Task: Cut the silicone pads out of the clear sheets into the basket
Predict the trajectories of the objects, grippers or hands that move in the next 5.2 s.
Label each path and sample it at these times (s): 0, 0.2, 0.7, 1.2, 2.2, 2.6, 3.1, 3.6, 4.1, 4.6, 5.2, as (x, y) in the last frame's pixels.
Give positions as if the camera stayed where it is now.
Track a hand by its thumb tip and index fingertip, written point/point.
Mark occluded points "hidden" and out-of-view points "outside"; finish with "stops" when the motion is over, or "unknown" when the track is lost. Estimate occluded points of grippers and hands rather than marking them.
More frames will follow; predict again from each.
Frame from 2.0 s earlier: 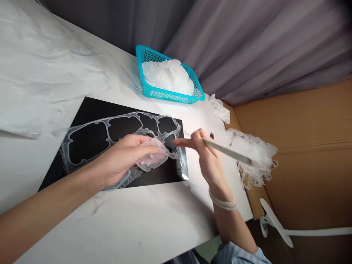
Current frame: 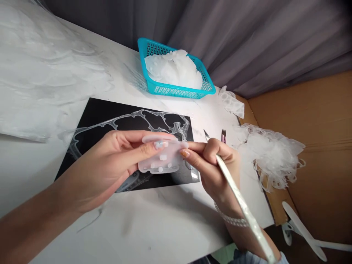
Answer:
craft knife with long white handle: (240, 199) (245, 176) (236, 145) (223, 64) (221, 139) (191, 151) (187, 165) (171, 193) (259, 126) (275, 163) (213, 198)
clear silicone sheet with cut-out holes: (127, 131) (127, 131) (127, 131) (136, 140) (136, 137) (132, 136) (133, 137) (135, 135) (143, 143) (139, 135) (145, 133)
translucent silicone pad: (161, 155) (162, 155) (188, 124) hidden hidden hidden hidden hidden hidden hidden hidden
translucent silicone pad: (146, 158) (146, 158) (146, 158) (146, 158) (160, 146) (157, 140) (157, 140) (160, 139) (208, 122) (179, 145) (152, 171)
left hand: (166, 140)/(172, 138) (161, 136)/(172, 136) (134, 116)/(152, 124) (134, 120)/(138, 113) (150, 172)/(155, 158) (148, 173)/(156, 156) (144, 175)/(154, 159) (141, 174)/(153, 161) (147, 178)/(156, 159) (152, 131)/(165, 155) (171, 164)/(167, 148)
right hand: (183, 151)/(214, 167) (179, 149)/(207, 157) (203, 121)/(220, 132) (213, 51)/(210, 56) (194, 134)/(179, 132) (159, 150)/(154, 152) (158, 155)/(153, 157) (158, 161)/(148, 149) (226, 119)/(222, 118) (212, 150)/(201, 143) (169, 168)/(193, 169)

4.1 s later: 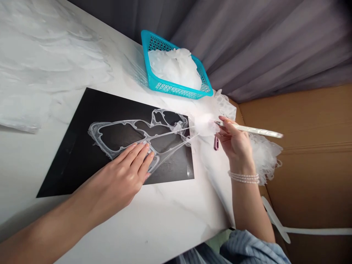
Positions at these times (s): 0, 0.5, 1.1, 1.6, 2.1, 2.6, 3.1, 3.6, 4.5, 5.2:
craft knife with long white handle: (250, 130) (273, 162) (210, 193) (218, 194) (202, 197) (205, 171) (224, 196) (235, 182) (227, 59) (191, 136)
clear silicone sheet with cut-out holes: (142, 139) (141, 131) (146, 129) (146, 131) (145, 133) (149, 132) (148, 130) (148, 130) (148, 130) (162, 135)
translucent silicone pad: (205, 123) (185, 143) (153, 168) (155, 174) (154, 184) (160, 174) (161, 164) (157, 169) hidden hidden
left hand: (145, 175)/(154, 156) (156, 128)/(165, 152) (172, 161)/(167, 145) (177, 166)/(167, 144) (177, 173)/(168, 145) (172, 171)/(171, 164) (175, 158)/(174, 147) (161, 144)/(157, 135) (125, 113)/(131, 112) (135, 118)/(140, 111)
right hand: (222, 122)/(218, 120) (216, 149)/(208, 142) (170, 165)/(192, 166) (173, 165)/(197, 167) (174, 167)/(197, 185) (189, 144)/(206, 156) (173, 171)/(205, 177) (175, 162)/(197, 164) (218, 52)/(214, 57) (193, 125)/(198, 127)

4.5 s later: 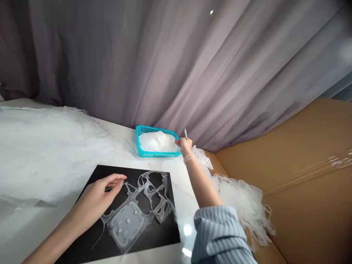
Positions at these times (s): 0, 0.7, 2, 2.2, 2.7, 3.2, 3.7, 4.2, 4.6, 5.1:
craft knife with long white handle: (186, 134) (173, 191) (175, 182) (175, 192) (186, 210) (179, 215) (166, 250) (201, 229) (216, 197) outside
clear silicone sheet with cut-out holes: (140, 197) (146, 192) (155, 191) (156, 189) (156, 190) (155, 189) (155, 188) (156, 191) (158, 191) (157, 186)
translucent silicone pad: (127, 224) (127, 224) (163, 205) (164, 203) (162, 200) (162, 200) (162, 200) (170, 200) (190, 199) (160, 210)
left hand: (121, 180)/(125, 177) (127, 182)/(132, 175) (144, 231)/(150, 226) (150, 222)/(157, 211) (150, 228)/(156, 212) (149, 231)/(156, 215) (149, 230)/(154, 215) (147, 230)/(156, 215) (147, 230)/(156, 216) (158, 196)/(168, 209)
right hand: (179, 132)/(179, 133) (173, 181)/(177, 182) (169, 173)/(167, 173) (176, 181)/(174, 178) (165, 206)/(161, 207) (159, 208)/(156, 212) (158, 218)/(153, 214) (182, 201)/(176, 194) (202, 190)/(200, 187) (165, 241)/(158, 234)

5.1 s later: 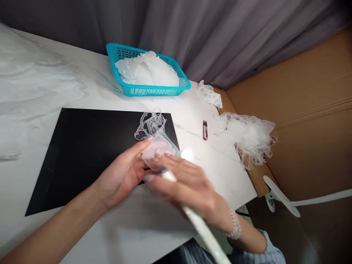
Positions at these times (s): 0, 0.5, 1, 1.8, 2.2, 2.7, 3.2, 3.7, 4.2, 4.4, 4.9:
craft knife with long white handle: (198, 221) (217, 175) (207, 185) (225, 157) (223, 161) (223, 168) (202, 183) (186, 172) (206, 163) (217, 172) (223, 176)
clear silicone sheet with cut-out holes: (151, 126) (153, 126) (152, 127) (153, 126) (152, 129) (152, 130) (152, 130) (154, 135) (157, 136) stops
translucent silicone pad: (158, 152) (151, 148) (150, 149) (152, 152) (153, 154) (152, 153) (154, 155) (160, 165) (160, 174) (158, 170) (147, 155)
left hand: (153, 137)/(169, 149) (161, 151)/(164, 147) (165, 156)/(162, 143) (163, 147)/(164, 146) (163, 149)/(162, 146) (162, 148)/(161, 148) (165, 153)/(164, 153) (172, 172)/(170, 180) (174, 171)/(176, 179) (172, 168)/(176, 171) (154, 142)/(158, 145)
right hand: (167, 185)/(156, 179) (170, 156)/(192, 154) (169, 156)/(190, 158) (175, 149)/(173, 147) (173, 151)/(169, 153) (188, 136)/(178, 138) (166, 151)/(165, 157) (172, 143)/(171, 149) (191, 132)/(187, 129) (192, 134)/(183, 136) (183, 142)/(173, 148)

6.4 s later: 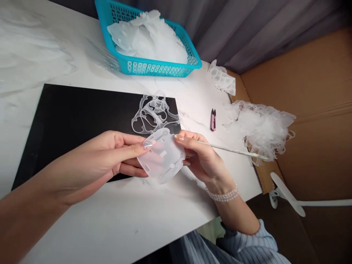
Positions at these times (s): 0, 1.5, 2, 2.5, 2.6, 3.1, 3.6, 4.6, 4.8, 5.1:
craft knife with long white handle: (231, 150) (204, 110) (297, 107) (237, 76) (191, 90) (103, 114) hidden hidden hidden (323, 70)
clear silicone sheet with cut-out holes: (153, 115) (178, 107) (278, 125) hidden hidden hidden hidden hidden hidden hidden
right hand: (172, 138)/(185, 150) (206, 97)/(211, 101) (316, 98)/(316, 98) (227, 45)/(210, 77) (175, 54)/(176, 87) (6, 76)/(87, 112) unknown

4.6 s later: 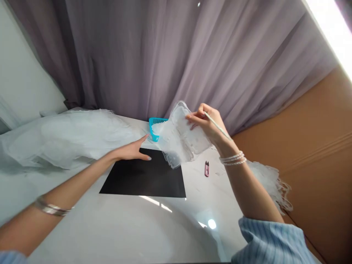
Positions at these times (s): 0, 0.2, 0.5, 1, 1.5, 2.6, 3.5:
craft knife with long white handle: (217, 125) (235, 115) (210, 144) (190, 179) (197, 154) (174, 154) (169, 161)
clear sheet of eight silicone pads: (181, 136) (183, 128) (157, 138) (145, 169) (146, 172) (137, 176) (131, 178)
left hand: (149, 153)/(151, 133) (159, 143)/(159, 135) (120, 136)/(127, 135) (99, 184)/(118, 178) (153, 157)/(151, 161) (155, 171)/(158, 162) (159, 180)/(159, 169)
right hand: (187, 116)/(204, 115) (196, 108)/(214, 103) (188, 135)/(200, 134) (182, 170)/(187, 171) (185, 148)/(180, 149) (160, 153)/(158, 157) (157, 160)/(155, 161)

